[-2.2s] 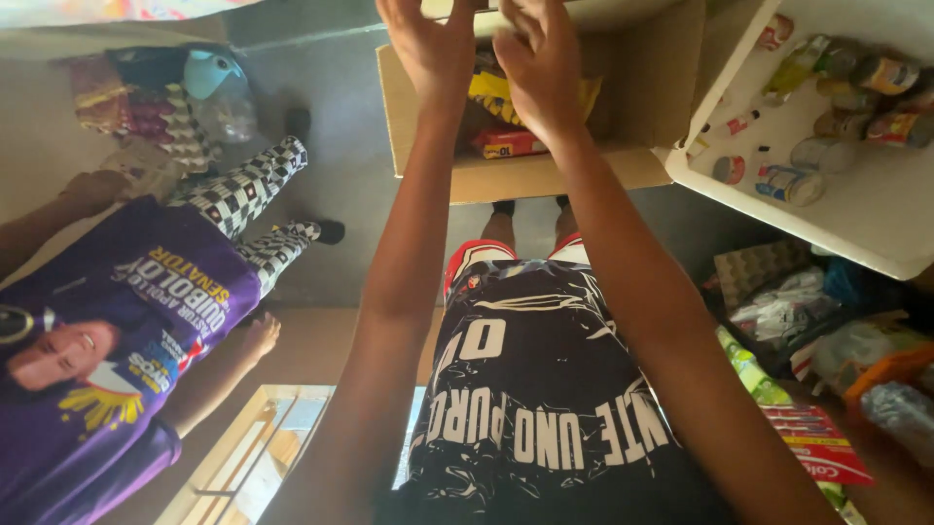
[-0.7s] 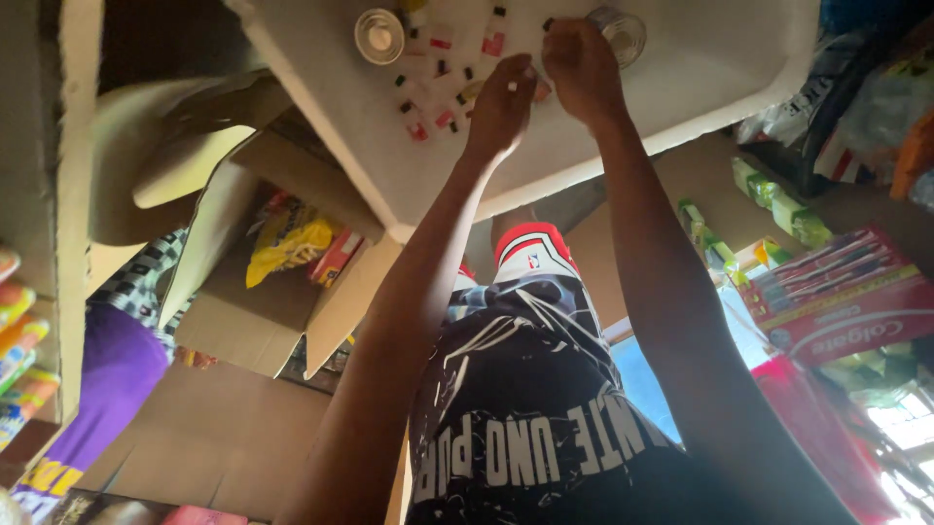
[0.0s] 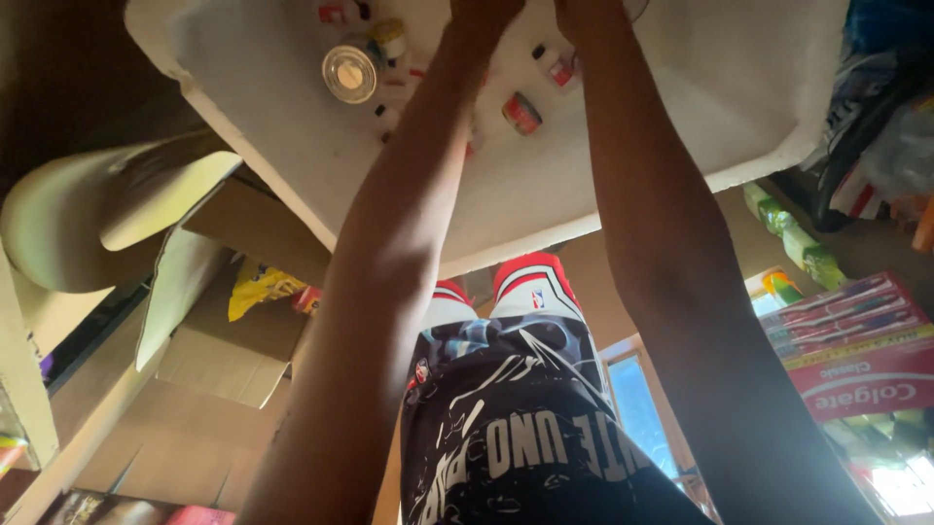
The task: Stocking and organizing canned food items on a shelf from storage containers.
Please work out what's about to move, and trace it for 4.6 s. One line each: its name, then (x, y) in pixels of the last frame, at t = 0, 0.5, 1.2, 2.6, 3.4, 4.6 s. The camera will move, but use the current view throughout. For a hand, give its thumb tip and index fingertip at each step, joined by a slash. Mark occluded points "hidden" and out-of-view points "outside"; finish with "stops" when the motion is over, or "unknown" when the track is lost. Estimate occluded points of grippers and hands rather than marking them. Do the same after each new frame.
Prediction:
yellow Argentina meat loaf can: hidden (498, 45) outside outside outside outside
left hand: (534, 20)/outside (495, 58)/(482, 31) (324, 488)/(350, 439) outside outside outside
right hand: (528, 4)/outside (513, 66)/(532, 12) (360, 496)/(344, 450) outside outside outside

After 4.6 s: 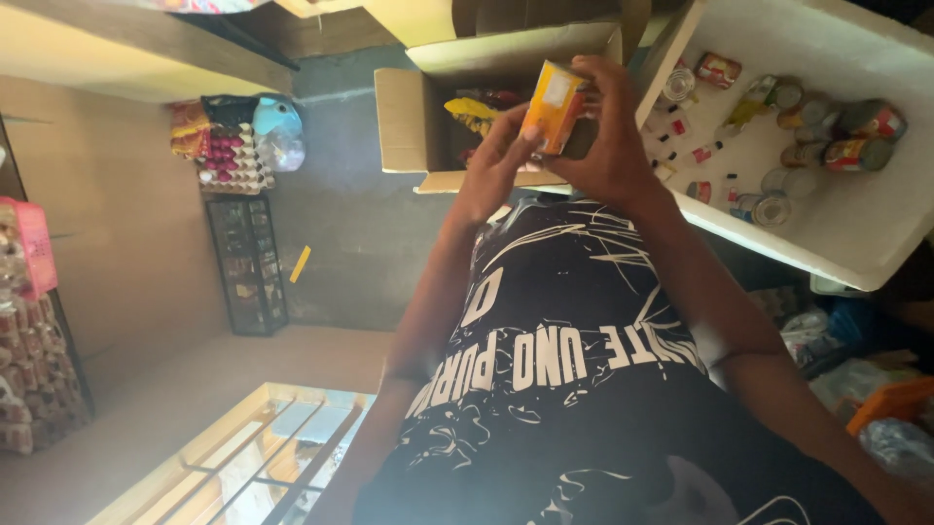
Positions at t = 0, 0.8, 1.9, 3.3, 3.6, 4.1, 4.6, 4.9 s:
yellow Argentina meat loaf can: (553, 108) (551, 109) (554, 112) (548, 119) (558, 124) (558, 118) (551, 127) (540, 128)
left hand: (521, 129)/(537, 108) (509, 123)/(539, 117) (537, 141)/(544, 114) (530, 156)/(541, 124) (526, 159)/(550, 131) (551, 151)/(538, 109) (530, 147)/(542, 121) (545, 157)/(536, 124)
right hand: (534, 165)/(579, 69) (537, 159)/(576, 65) (535, 171)/(587, 62) (532, 166)/(572, 73) (532, 178)/(582, 71) (535, 156)/(576, 70) (526, 174)/(569, 80) (523, 169)/(555, 86)

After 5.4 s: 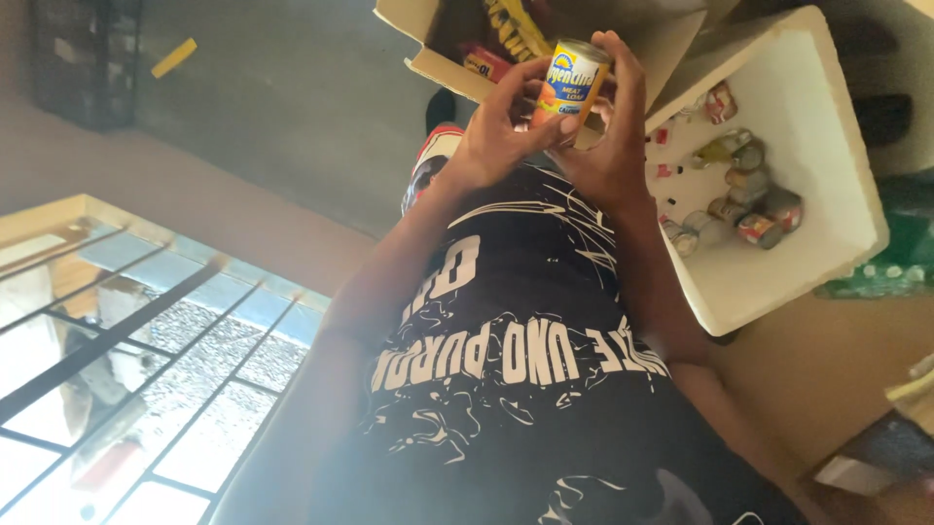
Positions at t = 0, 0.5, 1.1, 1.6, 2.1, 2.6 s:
yellow Argentina meat loaf can: (569, 89) (518, 76) (425, 18) outside outside outside
left hand: (569, 128)/(556, 67) (518, 110)/(503, 50) (407, 36)/(428, 4) outside (412, 20)/outside (495, 26)/outside
right hand: (535, 128)/(609, 48) (485, 118)/(551, 27) (400, 78)/outside (366, 29)/outside (402, 41)/outside (486, 8)/outside

